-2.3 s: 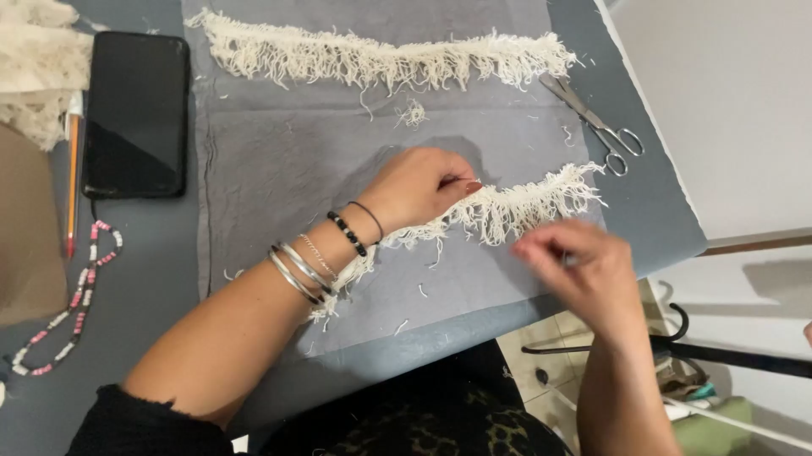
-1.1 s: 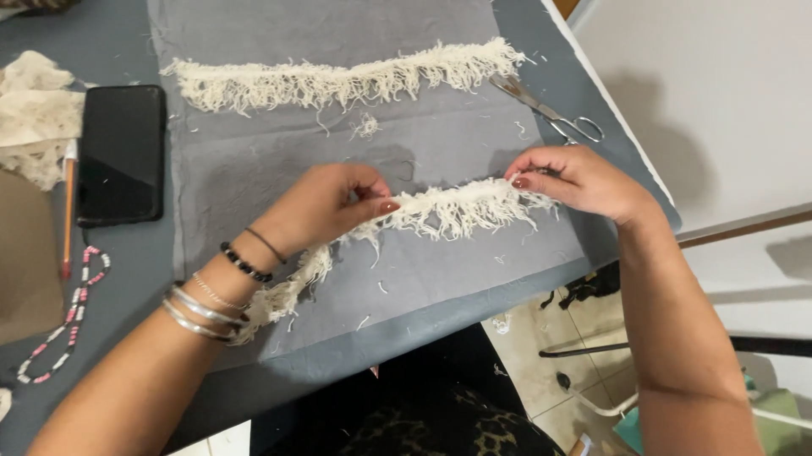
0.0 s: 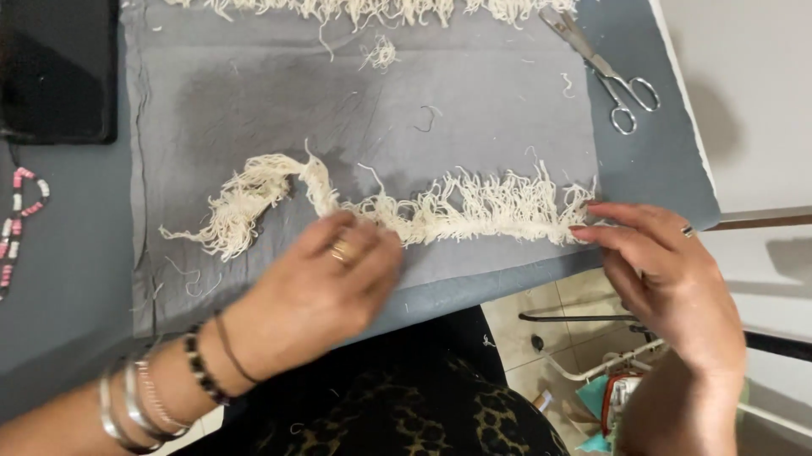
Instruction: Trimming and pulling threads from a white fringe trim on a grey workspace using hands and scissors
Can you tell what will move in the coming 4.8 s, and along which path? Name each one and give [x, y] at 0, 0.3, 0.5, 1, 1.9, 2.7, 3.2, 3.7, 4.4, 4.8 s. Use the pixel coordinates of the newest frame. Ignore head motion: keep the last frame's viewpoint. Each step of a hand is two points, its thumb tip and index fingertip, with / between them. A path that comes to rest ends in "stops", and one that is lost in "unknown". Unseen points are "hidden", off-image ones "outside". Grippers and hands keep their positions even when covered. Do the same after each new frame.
left hand: [379, 254]/[397, 249] [453, 331]/[440, 248] [449, 341]/[439, 251] [442, 334]/[430, 258] [459, 341]/[453, 254] [455, 342]/[452, 258] [454, 339]/[452, 259] [451, 338]/[453, 258] [449, 338]/[454, 261] [457, 336]/[459, 253]
right hand: [603, 245]/[580, 233] [457, 233]/[435, 221] [474, 197]/[463, 173] [419, 226]/[405, 210] [440, 219]/[423, 202] [434, 217]/[439, 214] [415, 210]/[415, 213] [427, 163]/[422, 167] [413, 197]/[416, 195] [411, 170]/[404, 159]

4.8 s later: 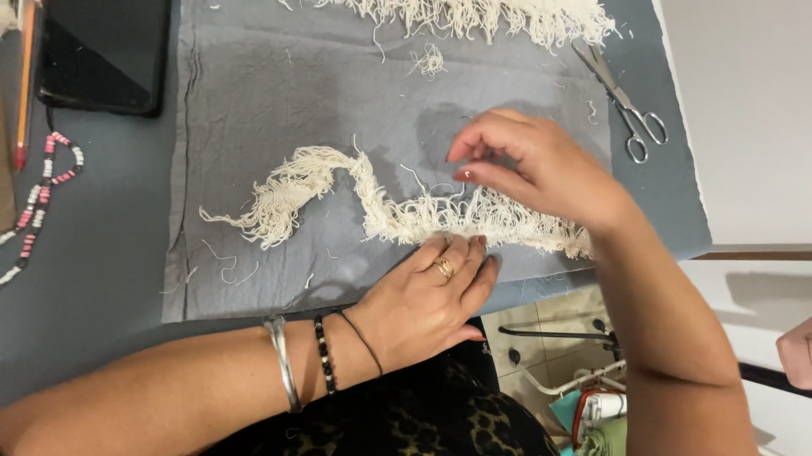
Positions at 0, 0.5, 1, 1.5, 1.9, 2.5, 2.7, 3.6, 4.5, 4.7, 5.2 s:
left hand: [484, 337]/[496, 257] [475, 339]/[492, 260] [474, 339]/[489, 264] [482, 340]/[503, 273] [495, 342]/[515, 266] [496, 336]/[511, 265] [496, 336]/[512, 263] [495, 335]/[511, 264] [490, 334]/[510, 265] [490, 335]/[511, 265] [454, 305]/[455, 240]
right hand: [462, 173]/[457, 161] [480, 196]/[476, 199] [481, 233]/[458, 223] [528, 202]/[500, 192] [508, 231]/[485, 203] [501, 211]/[478, 186] [501, 221]/[473, 196] [491, 219]/[470, 199] [482, 237]/[458, 203] [472, 255]/[447, 219] [465, 218]/[449, 209]

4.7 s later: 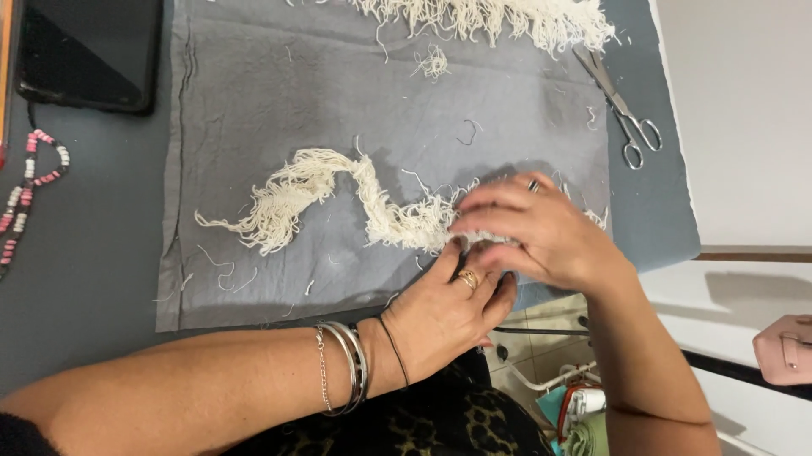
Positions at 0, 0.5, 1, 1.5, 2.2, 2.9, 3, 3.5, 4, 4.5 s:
white fringe trim strip: [414, 225] [416, 218] [403, 221] [402, 222] [400, 220] [413, 215] [416, 218] [420, 210] [392, 224] [411, 214]
left hand: [490, 342]/[513, 274] [459, 315]/[461, 250] [429, 307]/[420, 255] [430, 305]/[417, 257] [426, 303]/[415, 261] [381, 218]/[390, 209] [393, 232]/[378, 220] [279, 80]/[297, 117] [265, 224]/[272, 226] [390, 213]/[383, 221]
right hand: [477, 265]/[451, 227] [470, 227]/[454, 217] [458, 252]/[443, 226] [444, 244]/[444, 189] [439, 286]/[419, 237] [447, 238]/[438, 220] [454, 232]/[444, 220] [457, 234]/[448, 227] [444, 244]/[429, 237] [458, 223]/[446, 216]

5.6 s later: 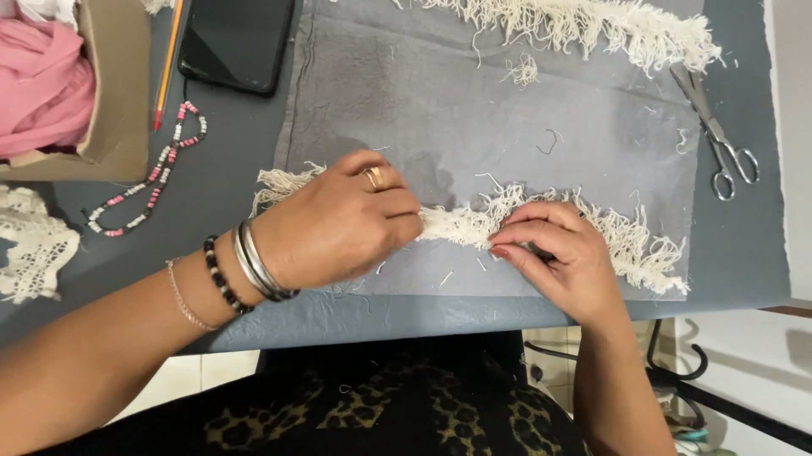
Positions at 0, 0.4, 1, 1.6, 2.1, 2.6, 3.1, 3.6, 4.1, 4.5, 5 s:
white fringe trim strip: [462, 225] [448, 217] [441, 221] [444, 218] [443, 219] [449, 216] [448, 216] [449, 217] [449, 216] [449, 216] [443, 212]
left hand: [390, 222]/[401, 233] [492, 350]/[479, 246] [478, 353]/[480, 250] [477, 354]/[482, 257] [479, 351]/[480, 252] [475, 355]/[486, 250] stops
right hand: [499, 246]/[492, 240] [496, 243]/[491, 236] [486, 176]/[479, 173] [456, 161]/[451, 150] [474, 192]/[467, 164] [472, 173]/[464, 171] [476, 180]/[459, 175] [468, 183]/[460, 156] [464, 201]/[445, 176] [485, 169]/[469, 148] [460, 203]/[441, 178]

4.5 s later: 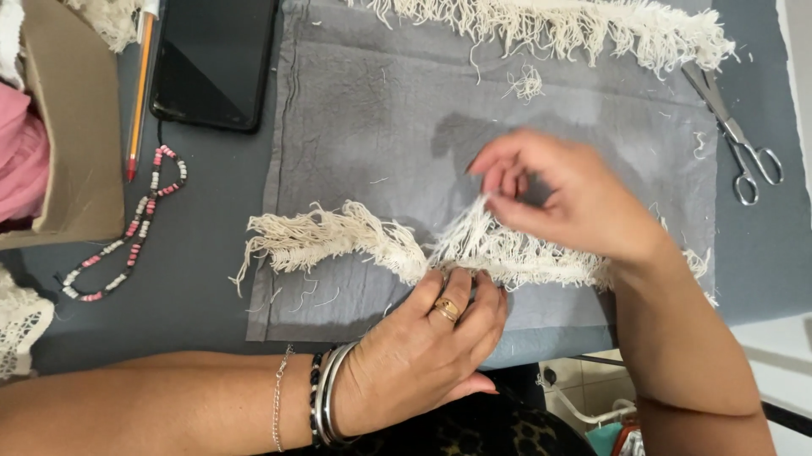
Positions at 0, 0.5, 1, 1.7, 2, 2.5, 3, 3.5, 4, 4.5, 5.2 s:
white fringe trim strip: [459, 248] [451, 245] [451, 250] [465, 250] [454, 248] [453, 252] [466, 251] [469, 249] [488, 260] [477, 255] [517, 261]
loose white thread tuft: hidden hidden hidden hidden hidden hidden [459, 184] [555, 83] outside hidden hidden
left hand: [493, 393]/[500, 287] [499, 391]/[506, 289] [502, 393]/[507, 290] [502, 396]/[510, 295] [501, 396]/[510, 297] [500, 394]/[506, 296] [498, 395]/[507, 294] [500, 398]/[507, 298] [509, 384]/[514, 314] [474, 206]/[473, 208] [458, 127]/[451, 131]
right hand: [495, 196]/[476, 175] [470, 234]/[447, 210] [459, 239]/[447, 222] [479, 191]/[472, 193] [466, 254]/[443, 216] [457, 245]/[442, 218] [464, 158]/[473, 158] [583, 66]/[593, 59] outside unknown

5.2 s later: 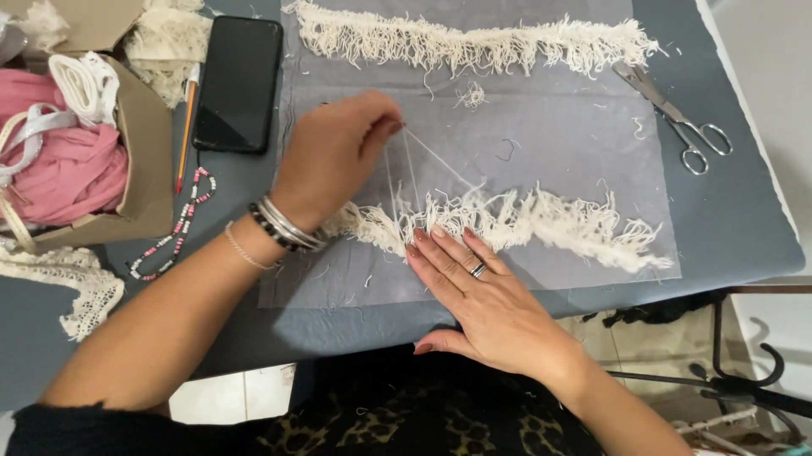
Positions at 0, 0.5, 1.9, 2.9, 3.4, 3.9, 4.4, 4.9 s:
white fringe trim strip: [463, 224] [454, 231] [440, 248] [433, 253] [437, 252] [420, 256] stops
metal scissors: [672, 115] [672, 115] [672, 115] [676, 119] [676, 118] [627, 196] [577, 227] [565, 227]
left hand: [400, 124]/[397, 129] [305, 95]/[344, 67] [530, 364]/[507, 263] [526, 364]/[523, 275] [560, 348]/[561, 271] [516, 331]/[516, 277] [498, 321]/[512, 278] [496, 321]/[512, 280]
right hand: [413, 345]/[407, 250] [538, 292]/[528, 266] [487, 214]/[460, 186] [716, 164]/[704, 140] [711, 161]/[701, 128] [671, 248]/[668, 223] [614, 267]/[643, 233] [604, 268]/[625, 222]

